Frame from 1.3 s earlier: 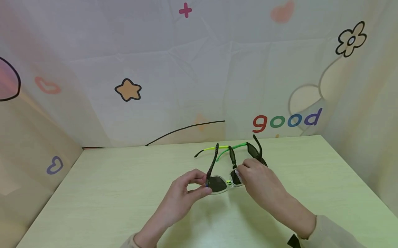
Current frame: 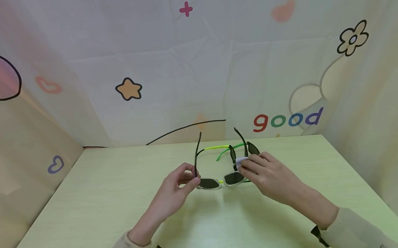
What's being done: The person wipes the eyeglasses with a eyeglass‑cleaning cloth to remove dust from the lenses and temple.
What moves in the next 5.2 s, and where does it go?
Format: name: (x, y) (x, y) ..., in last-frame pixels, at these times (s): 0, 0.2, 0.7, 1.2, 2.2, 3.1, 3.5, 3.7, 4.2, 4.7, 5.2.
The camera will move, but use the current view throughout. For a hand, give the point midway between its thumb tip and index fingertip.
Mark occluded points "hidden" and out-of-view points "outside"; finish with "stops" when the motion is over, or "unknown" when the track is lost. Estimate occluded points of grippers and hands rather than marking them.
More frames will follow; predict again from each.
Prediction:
clear-framed sunglasses with black temples: (221, 181) (220, 182) (217, 184) (214, 185) (212, 179) (209, 178) (207, 178) (207, 178) (206, 180) (202, 178) (199, 179)
white cleaning cloth: (241, 162) (239, 164) (241, 169) (259, 173) (231, 198) (222, 207) (222, 205) (222, 205) (224, 207) (236, 202) (245, 199)
left hand: (201, 175) (200, 176) (197, 171) (195, 166) (209, 167) (209, 166) (206, 166) (206, 166) (207, 169) (203, 168) (200, 169)
right hand: (242, 167) (241, 167) (244, 173) (243, 178) (231, 192) (221, 201) (223, 200) (221, 201) (223, 202) (234, 197) (241, 193)

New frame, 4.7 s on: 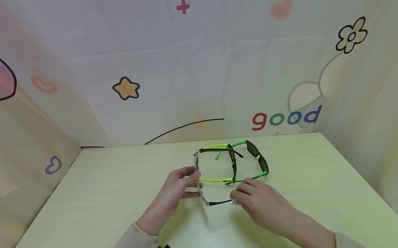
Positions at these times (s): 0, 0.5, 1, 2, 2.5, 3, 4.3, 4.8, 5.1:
white cleaning cloth: (234, 201) (244, 199) (241, 203) (228, 205) (242, 200) (248, 201) (225, 214) (230, 208) (236, 203)
right hand: (233, 197) (240, 192) (235, 197) (225, 202) (238, 197) (239, 200) (225, 205) (230, 203) (237, 198)

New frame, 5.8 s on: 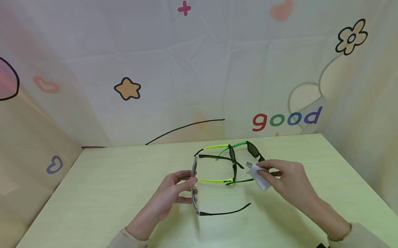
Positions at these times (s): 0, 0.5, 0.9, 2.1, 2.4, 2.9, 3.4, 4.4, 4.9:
clear-framed sunglasses with black temples: (195, 185) (203, 193) (208, 199) (217, 205) (217, 203) (216, 201) (211, 193) (207, 191) (212, 198)
white cleaning cloth: (259, 176) (250, 180) (245, 181) (232, 181) (232, 179) (239, 179) (247, 177) (249, 176) (238, 176)
left hand: (199, 173) (206, 180) (211, 183) (221, 190) (221, 188) (219, 186) (212, 179) (209, 178) (216, 183)
right hand: (254, 168) (245, 171) (240, 172) (227, 173) (227, 172) (233, 172) (242, 169) (242, 167) (234, 169)

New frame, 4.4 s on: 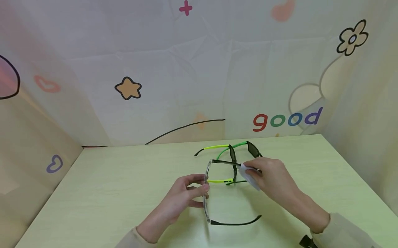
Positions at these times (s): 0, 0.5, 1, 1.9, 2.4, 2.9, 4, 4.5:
clear-framed sunglasses with black temples: (207, 192) (213, 198) (217, 200) (201, 188) (177, 175) (170, 173) stops
white cleaning cloth: (249, 176) (239, 176) (233, 175) (246, 175) (260, 174) (261, 176) (263, 179) (263, 179)
left hand: (210, 178) (216, 184) (220, 185) (203, 174) (179, 167) (172, 165) (168, 162) (170, 158)
right hand: (243, 167) (234, 169) (230, 168) (242, 166) (256, 164) (256, 167) stops

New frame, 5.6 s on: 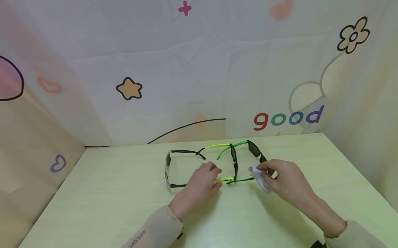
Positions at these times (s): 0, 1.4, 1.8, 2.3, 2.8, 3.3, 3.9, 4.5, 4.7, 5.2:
black sunglasses with neon yellow temples: (234, 163) (235, 155) (239, 152) (241, 155) (240, 158) (239, 158) (240, 160) stops
white cleaning cloth: (261, 178) (254, 174) (248, 175) (245, 177) (248, 173) (243, 179) (247, 173) (238, 180) (238, 180) (245, 175)
left hand: (220, 174) (228, 168) (228, 167) (229, 174) (228, 178) (228, 178) (226, 182) (225, 182) stops
right hand: (256, 170) (251, 165) (246, 166) (241, 168) (244, 165) (237, 175) (241, 166) (233, 178) (233, 177) (240, 169)

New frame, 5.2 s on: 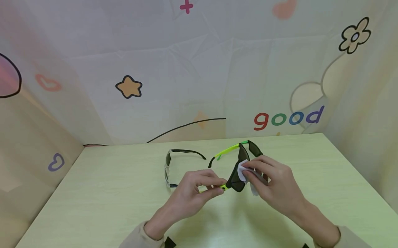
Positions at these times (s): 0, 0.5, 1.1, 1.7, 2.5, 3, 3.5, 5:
black sunglasses with neon yellow temples: (239, 163) (239, 162) (237, 162) (237, 166) (241, 173) (239, 171) (241, 175) hidden
white cleaning cloth: (246, 175) (241, 179) (237, 185) (252, 171) (258, 163) (250, 171) (257, 163) (260, 161)
left hand: (225, 185) (224, 184) (223, 181) (221, 185) (221, 193) stops
right hand: (241, 169) (235, 174) (234, 182) (247, 162) (251, 156) (244, 166) (249, 158) (251, 156)

